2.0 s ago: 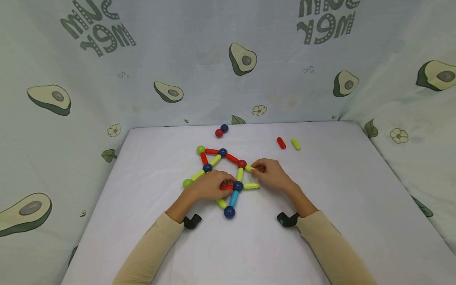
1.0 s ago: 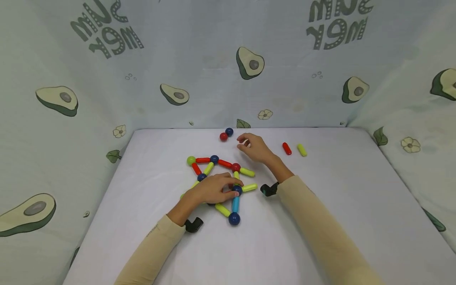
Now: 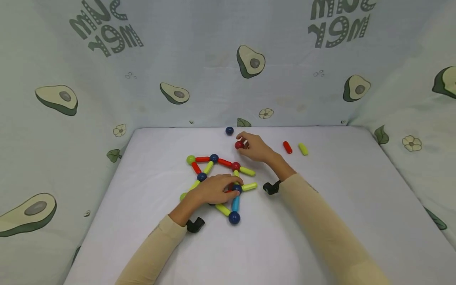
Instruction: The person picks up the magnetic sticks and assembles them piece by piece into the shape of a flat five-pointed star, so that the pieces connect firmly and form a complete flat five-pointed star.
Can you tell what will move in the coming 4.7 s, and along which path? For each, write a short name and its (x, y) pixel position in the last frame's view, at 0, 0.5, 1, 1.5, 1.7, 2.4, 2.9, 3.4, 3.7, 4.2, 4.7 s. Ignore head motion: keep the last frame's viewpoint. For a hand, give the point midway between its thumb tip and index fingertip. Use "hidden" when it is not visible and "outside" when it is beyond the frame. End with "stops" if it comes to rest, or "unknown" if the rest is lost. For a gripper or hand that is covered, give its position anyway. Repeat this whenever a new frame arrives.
lime green magnetic stick: (247, 171) (247, 171) (247, 171) (246, 174) (246, 175) (247, 177) (247, 197) (241, 207) stops
red magnetic ball: (239, 145) (265, 168) (258, 178) (257, 180) (257, 180) (257, 185) (248, 212) (239, 223) (239, 223) (234, 221) (238, 221)
lime green magnetic stick: (303, 149) (303, 149) (303, 149) (303, 149) (303, 149) (303, 149) (303, 149) (303, 148) (305, 146) (277, 171) (254, 190)
left hand: (249, 191) (253, 191) (251, 192) (252, 193) (252, 192) (245, 183) (245, 191) (242, 201) (245, 199) stops
right hand: (246, 146) (274, 169) (265, 178) (264, 180) (264, 181) (263, 185) (292, 165) (313, 147) (314, 147) (285, 173) (259, 193)

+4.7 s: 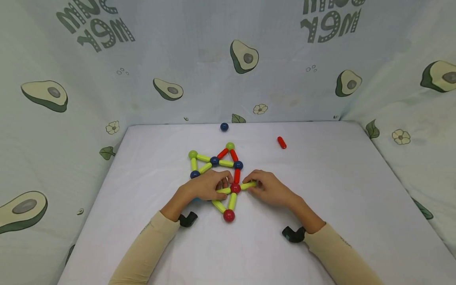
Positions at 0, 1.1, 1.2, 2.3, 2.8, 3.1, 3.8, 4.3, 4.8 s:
red magnetic stick: (281, 142) (280, 144) (277, 146) (246, 167) stops
dark blue magnetic ball: (224, 127) (224, 127) (224, 127) (224, 127) (224, 127) (224, 129) (251, 148) (259, 169) (258, 169)
left hand: (237, 192) (242, 190) (242, 189) (243, 191) (243, 191) (244, 191) (245, 191) (245, 190) (253, 186)
right hand: (254, 188) (288, 146) (285, 148) (250, 151) (234, 132) (230, 133) (257, 149) (267, 169) (266, 170)

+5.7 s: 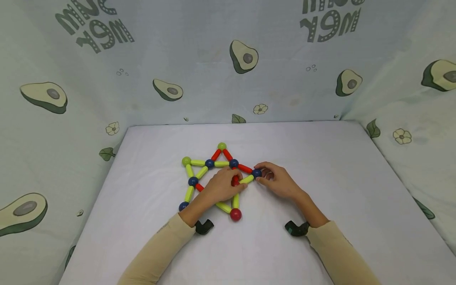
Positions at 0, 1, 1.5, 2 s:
lime green magnetic stick: (236, 201) (247, 192) stops
red magnetic ball: (236, 215) (250, 207) stops
lime green magnetic stick: (247, 180) (254, 173) stops
dark blue magnetic ball: (256, 173) (262, 164) stops
left hand: (252, 185) (207, 162) stops
right hand: (264, 175) (270, 166) stops

